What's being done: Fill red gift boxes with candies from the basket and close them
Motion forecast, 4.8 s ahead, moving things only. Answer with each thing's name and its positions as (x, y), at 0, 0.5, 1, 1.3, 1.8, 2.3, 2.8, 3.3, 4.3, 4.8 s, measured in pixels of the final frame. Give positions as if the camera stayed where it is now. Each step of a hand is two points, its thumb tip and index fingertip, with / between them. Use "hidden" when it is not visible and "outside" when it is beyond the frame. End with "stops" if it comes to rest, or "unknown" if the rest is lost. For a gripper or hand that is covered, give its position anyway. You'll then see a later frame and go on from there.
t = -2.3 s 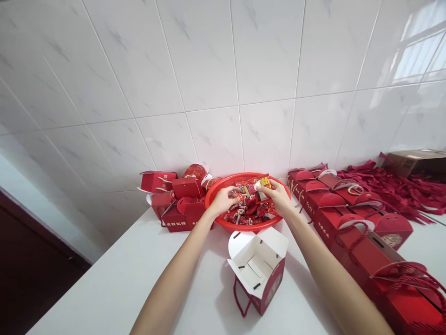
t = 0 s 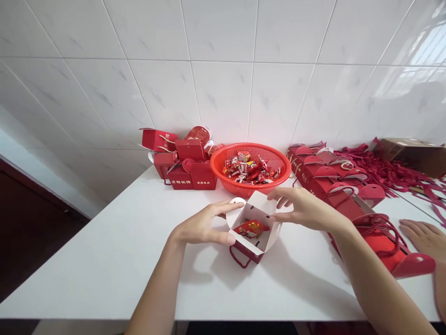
red gift box with cord handles: (252, 230) (252, 230) (255, 232) (253, 232) (253, 232) (255, 231) (262, 231) (281, 244) (410, 211) hidden
left hand: (239, 241)/(248, 204) (248, 228)/(248, 197) (253, 228)/(253, 218) (253, 229)/(252, 217) (253, 217)/(251, 216) (236, 235)/(242, 208) (243, 226)/(249, 208) (302, 252)/(305, 204) (264, 255)/(269, 249) (262, 246)/(266, 239)
right hand: (269, 217)/(267, 204) (269, 230)/(259, 213) (260, 225)/(256, 205) (258, 223)/(256, 212) (258, 222)/(264, 217) (282, 207)/(288, 213) (281, 211)/(280, 206) (286, 214)/(283, 207) (393, 191)/(399, 193) (373, 179)/(379, 177)

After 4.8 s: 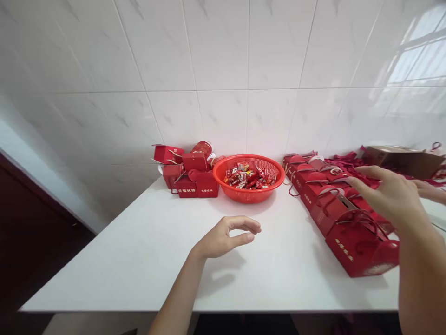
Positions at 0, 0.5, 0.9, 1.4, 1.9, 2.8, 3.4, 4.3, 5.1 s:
red gift box with gold emblem: (205, 183) (205, 183) (205, 189) (247, 220) (256, 227) (254, 228) (249, 221) stops
left hand: (256, 236)/(260, 231) (202, 179)/(203, 167) (202, 177)/(201, 183) (233, 204)/(227, 208) (233, 224)/(243, 221) (241, 225)/(244, 203) (244, 216)/(234, 201) (240, 181)/(238, 183) (247, 193)/(246, 190)
right hand: (345, 178)/(351, 177) (251, 217)/(246, 214) (255, 214)/(250, 213) (261, 202)/(250, 201) (255, 216)/(256, 225) (261, 234)/(264, 213) (261, 212)/(268, 197) (261, 204)/(263, 203) (261, 179)/(252, 176)

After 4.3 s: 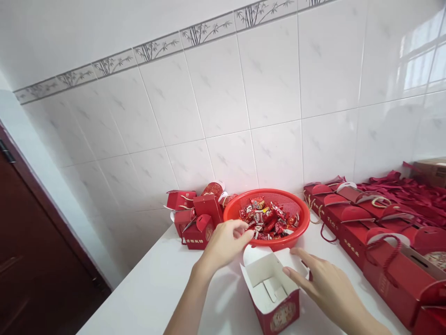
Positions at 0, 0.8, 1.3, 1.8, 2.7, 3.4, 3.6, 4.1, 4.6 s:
left hand: (253, 232)/(252, 233) (267, 241)/(266, 235) (270, 237)/(264, 231) (267, 219)/(266, 221) (272, 241)/(278, 231) (273, 242)/(284, 233) (274, 241)/(281, 221) (268, 243)/(279, 235) (268, 209)/(264, 199)
right hand: (286, 263)/(288, 258) (281, 221)/(270, 217) (277, 226)/(268, 222) (269, 204)/(273, 209) (278, 197)/(284, 191) stops

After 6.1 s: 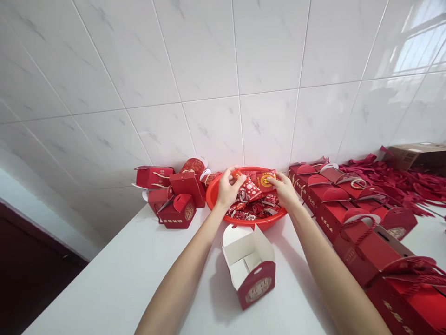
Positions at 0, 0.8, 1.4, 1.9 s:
red gift box with gold emblem: (249, 266) (252, 270) (252, 271) (251, 275)
red and yellow candy packet: (262, 190) (250, 206) (246, 276) hidden
red candy packet with white pattern: (247, 187) (242, 281) hidden hidden
left hand: (247, 177)/(241, 170) (234, 253)/(242, 235) (225, 254)/(227, 237) (252, 300)/(245, 253)

